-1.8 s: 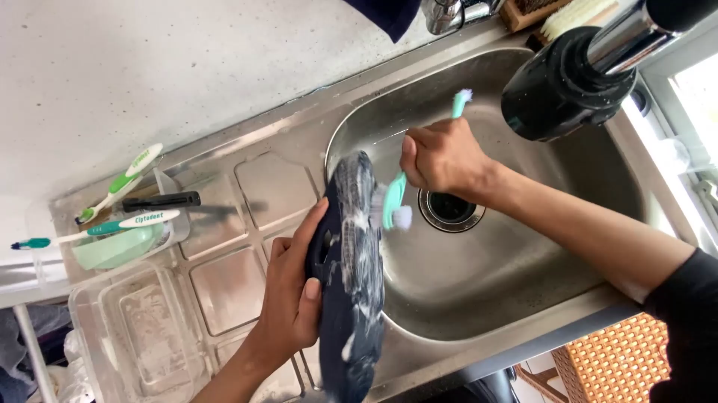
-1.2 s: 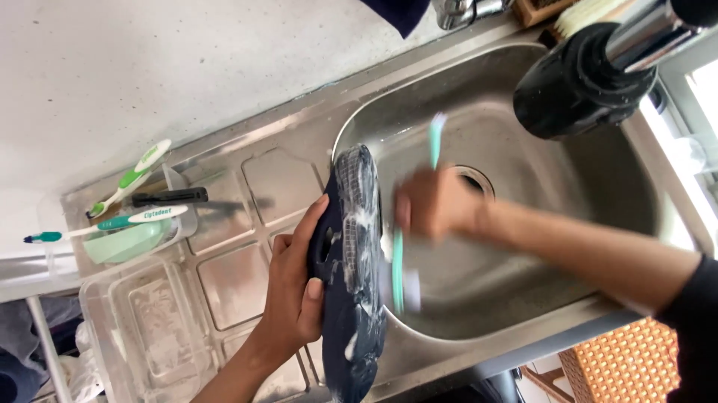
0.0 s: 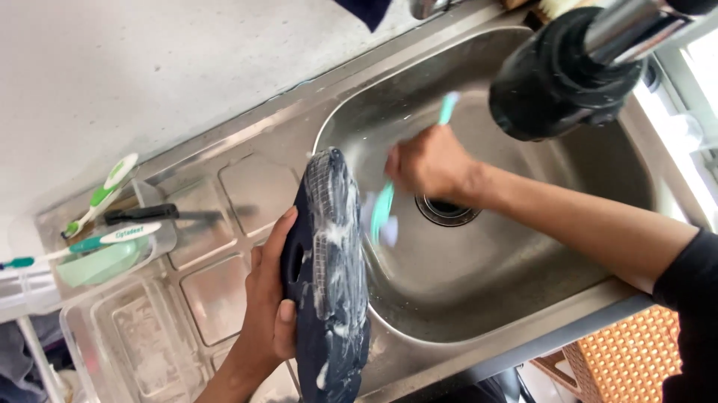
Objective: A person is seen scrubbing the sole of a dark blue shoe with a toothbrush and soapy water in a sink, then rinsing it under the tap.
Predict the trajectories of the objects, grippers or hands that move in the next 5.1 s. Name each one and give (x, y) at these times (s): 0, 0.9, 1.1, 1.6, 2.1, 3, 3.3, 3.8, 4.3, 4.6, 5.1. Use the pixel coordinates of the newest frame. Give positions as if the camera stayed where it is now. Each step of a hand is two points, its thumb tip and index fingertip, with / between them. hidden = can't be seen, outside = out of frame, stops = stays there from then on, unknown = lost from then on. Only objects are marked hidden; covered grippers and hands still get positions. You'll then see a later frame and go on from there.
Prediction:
dark blue shoe: (329, 278) (336, 289) (334, 292) (334, 294) (334, 296) (335, 293) (332, 291) (335, 293) (329, 296) stops
mint green double-ended brush: (411, 168) (423, 141) (399, 169) (399, 175) (403, 145) (397, 187) (401, 170) (397, 208) (419, 160) (420, 172) (430, 192)
left hand: (287, 301)/(291, 216) (292, 299)/(305, 213) (290, 292)/(306, 216) (295, 293)/(303, 218) (294, 294)/(302, 221) (296, 293)/(304, 218) (296, 291)/(305, 215) (298, 290)/(311, 215) (292, 290)/(299, 216) (290, 287)/(302, 215) (288, 293)/(305, 219)
right hand: (392, 149)/(414, 167) (399, 124)/(424, 140) (379, 169)/(390, 173) (376, 169)/(400, 178) (388, 133)/(409, 142) (373, 183)/(400, 193) (373, 164)/(402, 177) (377, 198)/(399, 202) (393, 137)/(427, 166) (390, 152)/(434, 176) (389, 178)/(425, 196)

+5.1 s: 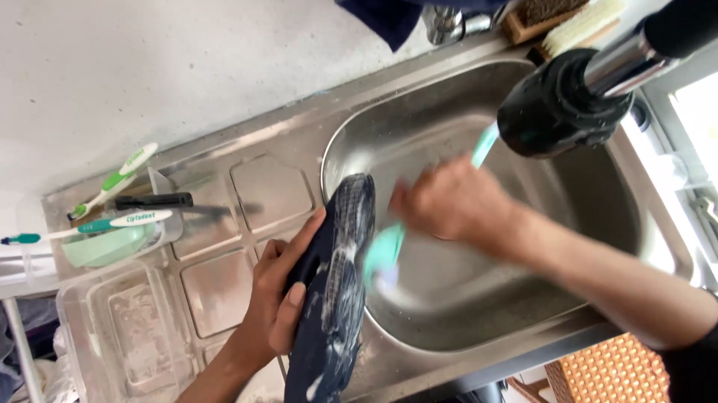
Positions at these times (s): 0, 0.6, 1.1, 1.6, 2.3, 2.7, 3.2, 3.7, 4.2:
mint green double-ended brush: (434, 201) (410, 242) (415, 231) (425, 180) (422, 171) (428, 150) (421, 165) (411, 212) (419, 220)
right hand: (397, 185)/(429, 206) (380, 237)/(404, 244) (389, 219)/(415, 240) (411, 162)/(438, 180) (396, 161)/(423, 180) (400, 129)/(430, 159) (397, 141)/(425, 171) (388, 195)/(409, 207) (380, 207)/(425, 228)

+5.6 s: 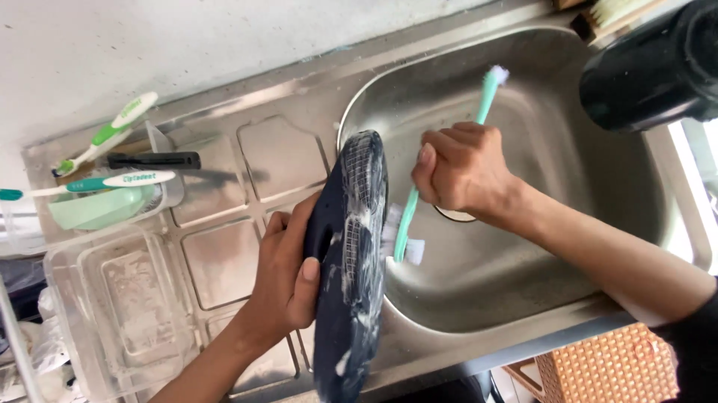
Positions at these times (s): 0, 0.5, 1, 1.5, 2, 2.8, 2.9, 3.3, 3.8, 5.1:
dark blue shoe: (348, 266) (349, 265) (352, 264) (350, 264) (351, 262) (353, 263) (352, 263) (349, 269) (325, 242) (309, 269)
mint green double-ended brush: (440, 163) (417, 236) (434, 153) (419, 219) (426, 195) (427, 158) (429, 165) (422, 200) (461, 134) (470, 180)
left hand: (313, 258)/(339, 192) (318, 259)/(336, 246) (319, 258)/(340, 233) (316, 261)/(322, 254) (315, 261)/(336, 245) (322, 259)/(343, 239) (319, 259)/(337, 249) (313, 258)/(315, 262) (264, 218)/(280, 206) (366, 324)/(281, 210)
right hand: (429, 146)/(448, 169) (392, 240)/(415, 242) (419, 124)/(447, 155) (404, 213)/(422, 223) (407, 183)/(427, 198) (408, 157)/(421, 164) (415, 153)/(434, 171) (403, 185)/(423, 201) (438, 107)/(453, 163) (421, 176)/(448, 197)

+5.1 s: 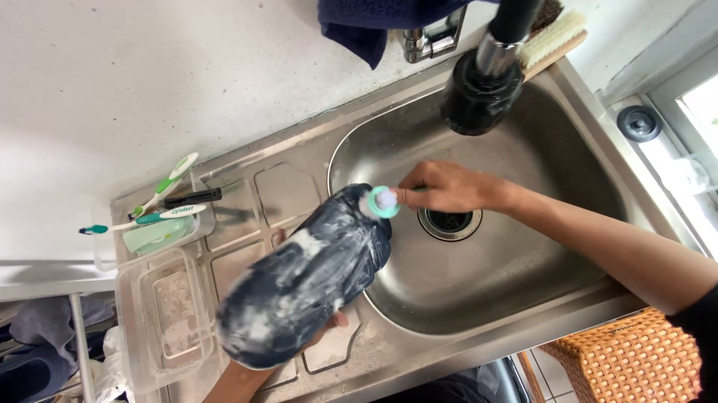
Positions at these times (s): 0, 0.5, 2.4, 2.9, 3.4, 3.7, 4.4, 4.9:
dark blue shoe: (303, 278) (292, 276) hidden hidden (292, 276) (297, 272) (296, 283) (293, 267)
mint green double-ended brush: (432, 196) (415, 202) (422, 172) (417, 177) (410, 196) (412, 190) (402, 205) (423, 179)
left hand: (353, 326)/(281, 231) (435, 374)/(381, 284) unknown
right hand: (387, 195)/(420, 213) (386, 231)/(406, 219) (395, 216)/(409, 191) (389, 215)/(406, 196) (385, 223)/(404, 203) (384, 213)/(412, 199) (370, 216)/(412, 208) (403, 222)/(424, 201)

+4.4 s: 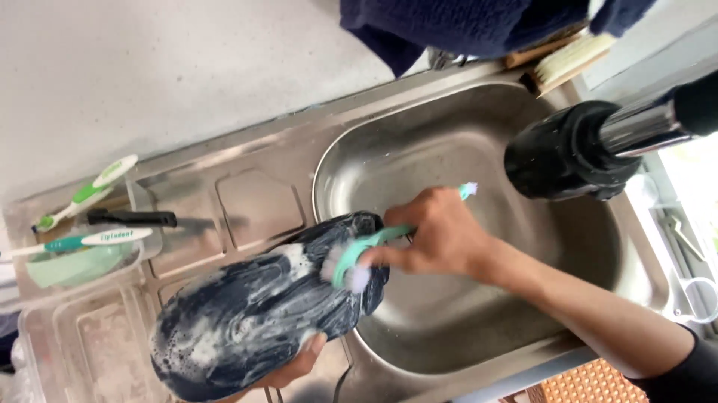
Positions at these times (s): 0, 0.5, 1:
dark blue shoe: (267, 306) (264, 287) (260, 288)
mint green double-ended brush: (402, 231) (424, 198) (428, 204)
right hand: (366, 243)/(410, 232) (400, 247)/(420, 221) (401, 245)/(429, 212)

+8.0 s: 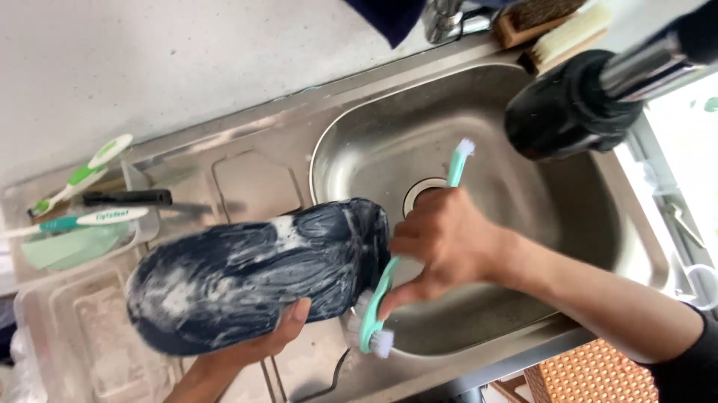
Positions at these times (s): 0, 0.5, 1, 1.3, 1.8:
dark blue shoe: (258, 275) (280, 273) (260, 271) (235, 274) (232, 277)
mint green double-ended brush: (412, 243) (412, 229) (418, 207) (408, 214) (419, 203)
left hand: (260, 301)/(283, 267) (278, 297)/(304, 284) (289, 333)/(295, 287) (250, 350)/(265, 307) (248, 356)/(261, 312)
right hand: (393, 284)/(404, 236) (386, 291)/(421, 240) (398, 259)/(416, 213) (393, 285)/(417, 226) (400, 252)/(425, 202)

